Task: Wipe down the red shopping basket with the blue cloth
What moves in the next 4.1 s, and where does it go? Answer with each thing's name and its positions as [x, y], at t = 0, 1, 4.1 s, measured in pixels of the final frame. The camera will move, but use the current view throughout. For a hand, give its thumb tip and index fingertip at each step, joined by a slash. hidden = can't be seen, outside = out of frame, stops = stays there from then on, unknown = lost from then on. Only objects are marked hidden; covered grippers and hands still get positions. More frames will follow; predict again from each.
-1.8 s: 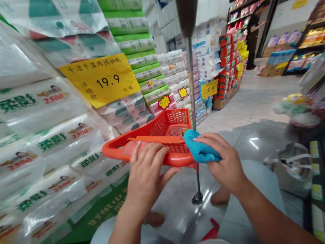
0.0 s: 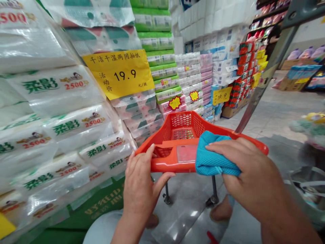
red shopping basket cart: [185, 139] hidden [196, 137]
blue cloth: [214, 155] [190, 197] outside
right hand: [224, 169]/[201, 150] [203, 196]/[177, 188] [290, 162]/[293, 147]

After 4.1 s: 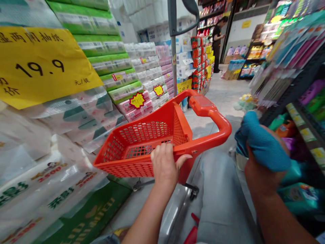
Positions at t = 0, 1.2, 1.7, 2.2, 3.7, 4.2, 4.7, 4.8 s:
red shopping basket cart: [160, 139] [146, 133] [137, 131] [137, 130] [140, 129] [141, 128] stops
blue cloth: [262, 142] [185, 120] [176, 122] [174, 133] [161, 139] [169, 146] stops
left hand: [189, 155]/[174, 148] [146, 148]/[145, 144] [142, 143]/[140, 140] [141, 142]/[139, 139] [136, 145]/[137, 139] stops
right hand: [235, 144]/[234, 131] [184, 128]/[187, 120] [174, 130]/[177, 122] [172, 135]/[174, 129] [169, 143]/[163, 135] [166, 149]/[169, 143] [164, 148]/[168, 146] [164, 148]/[168, 145]

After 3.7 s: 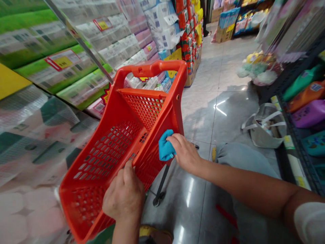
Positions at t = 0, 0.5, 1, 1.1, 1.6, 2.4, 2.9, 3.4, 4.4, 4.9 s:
red shopping basket cart: [129, 142] [132, 141] [131, 138] [132, 138] [135, 136] stops
blue cloth: [166, 146] [178, 150] [175, 151] [174, 150] [183, 145] [177, 154] [172, 153] [153, 168] [156, 185] [168, 178]
left hand: [131, 172]/[130, 161] [132, 171]/[130, 160] [133, 170]/[130, 159] [134, 170]/[130, 159] [112, 206]/[110, 200] [113, 204]/[109, 200] [116, 202]/[110, 198] [118, 203]/[115, 198] [122, 204]/[121, 204] [123, 202]/[122, 202]
right hand: [179, 148]/[167, 139] [175, 154]/[177, 145] [172, 153]/[176, 149] [171, 153]/[176, 149] [180, 151]/[182, 142] [177, 163]/[173, 153] [172, 164]/[173, 151] [163, 167]/[157, 158] [160, 180]/[155, 178] [166, 182]/[162, 175]

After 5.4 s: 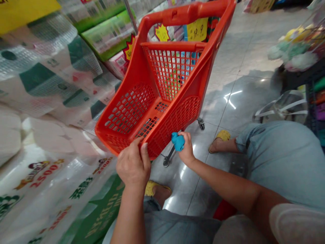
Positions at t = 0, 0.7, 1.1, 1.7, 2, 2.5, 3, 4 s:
red shopping basket cart: [160, 88] [159, 89] [150, 94] [154, 104] [152, 104] [154, 106] [159, 112] [152, 112]
blue cloth: [178, 142] [155, 168] [162, 166] [189, 120] [193, 109] [196, 128] [195, 127] [171, 153]
left hand: [144, 145]/[142, 140] [131, 155]/[137, 160] [153, 167]/[156, 169] [170, 173]/[166, 170] [165, 172]/[163, 177] [163, 179]/[162, 184] [137, 165]/[138, 176] [128, 173]/[140, 173]
right hand: [175, 149]/[174, 140] [161, 168]/[155, 160] [175, 164]/[160, 156] [196, 116]/[180, 113] [202, 96]/[189, 96] [196, 116]/[191, 121] [199, 124]/[198, 127] [179, 157]/[168, 151]

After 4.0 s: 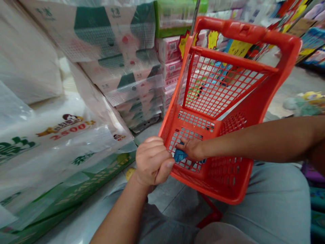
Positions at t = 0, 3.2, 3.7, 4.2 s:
red shopping basket cart: [221, 112] [230, 135] [229, 126] [211, 123]
blue cloth: [180, 153] hidden hidden [177, 128]
left hand: [173, 162]/[172, 165] [204, 143]/[192, 146] [215, 152]/[200, 160] [213, 159]/[204, 173]

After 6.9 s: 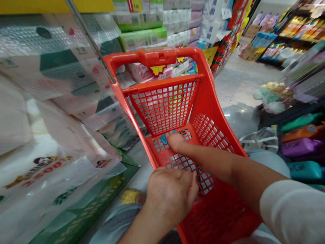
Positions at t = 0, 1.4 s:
blue cloth: [165, 139] [195, 224]
right hand: [164, 147]/[165, 141] [212, 228]/[211, 231]

